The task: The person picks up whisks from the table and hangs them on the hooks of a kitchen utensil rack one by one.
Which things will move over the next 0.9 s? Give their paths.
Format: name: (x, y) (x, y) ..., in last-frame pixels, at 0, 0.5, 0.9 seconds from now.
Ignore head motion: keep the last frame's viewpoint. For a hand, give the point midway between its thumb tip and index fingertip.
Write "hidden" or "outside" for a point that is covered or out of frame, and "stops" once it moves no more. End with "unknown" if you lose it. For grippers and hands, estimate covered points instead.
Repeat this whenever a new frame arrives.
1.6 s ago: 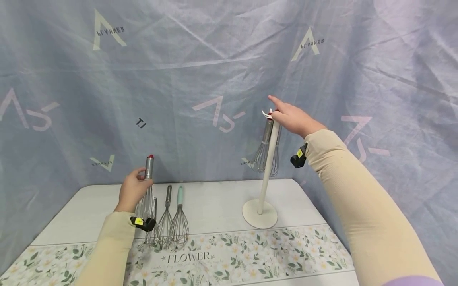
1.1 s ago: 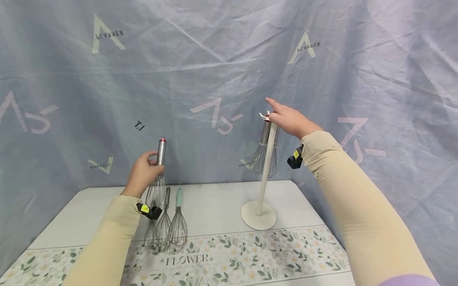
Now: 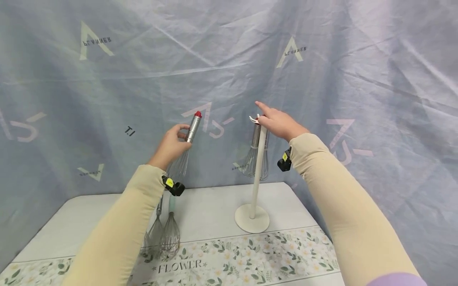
steel whisk with red tip: (188, 143) (210, 135) (221, 134)
left hand: (190, 135) (213, 129) (225, 128)

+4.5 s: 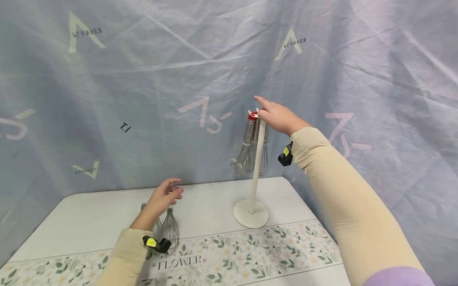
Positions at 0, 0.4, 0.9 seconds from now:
left hand: (181, 185) (151, 194) (137, 202)

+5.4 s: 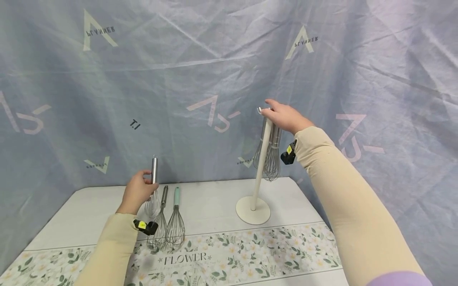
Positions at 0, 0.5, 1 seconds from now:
small steel whisk: (153, 187) (163, 177) (181, 165)
left hand: (154, 178) (163, 168) (182, 157)

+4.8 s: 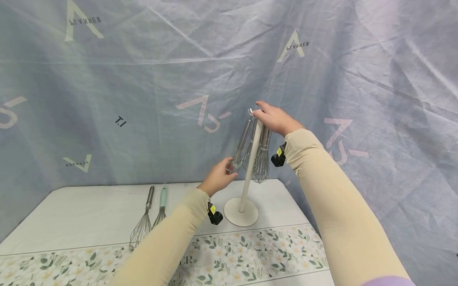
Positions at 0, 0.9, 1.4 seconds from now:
left hand: (236, 166) (241, 166) (227, 179)

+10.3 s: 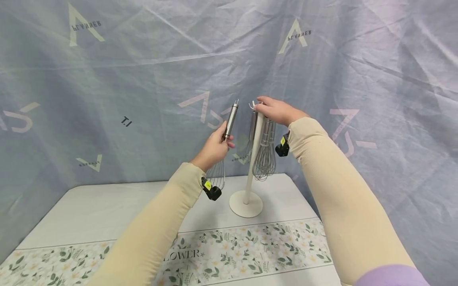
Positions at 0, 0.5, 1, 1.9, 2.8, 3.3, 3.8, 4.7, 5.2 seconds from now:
large steel whisk with hanging loop: (225, 145) (228, 142) (228, 142) (228, 141) (236, 146) (241, 150) (242, 150) (245, 149) (245, 149)
left hand: (226, 130) (231, 127) (231, 125) (233, 128) (239, 135) (241, 151) (242, 165) (236, 177) (226, 195)

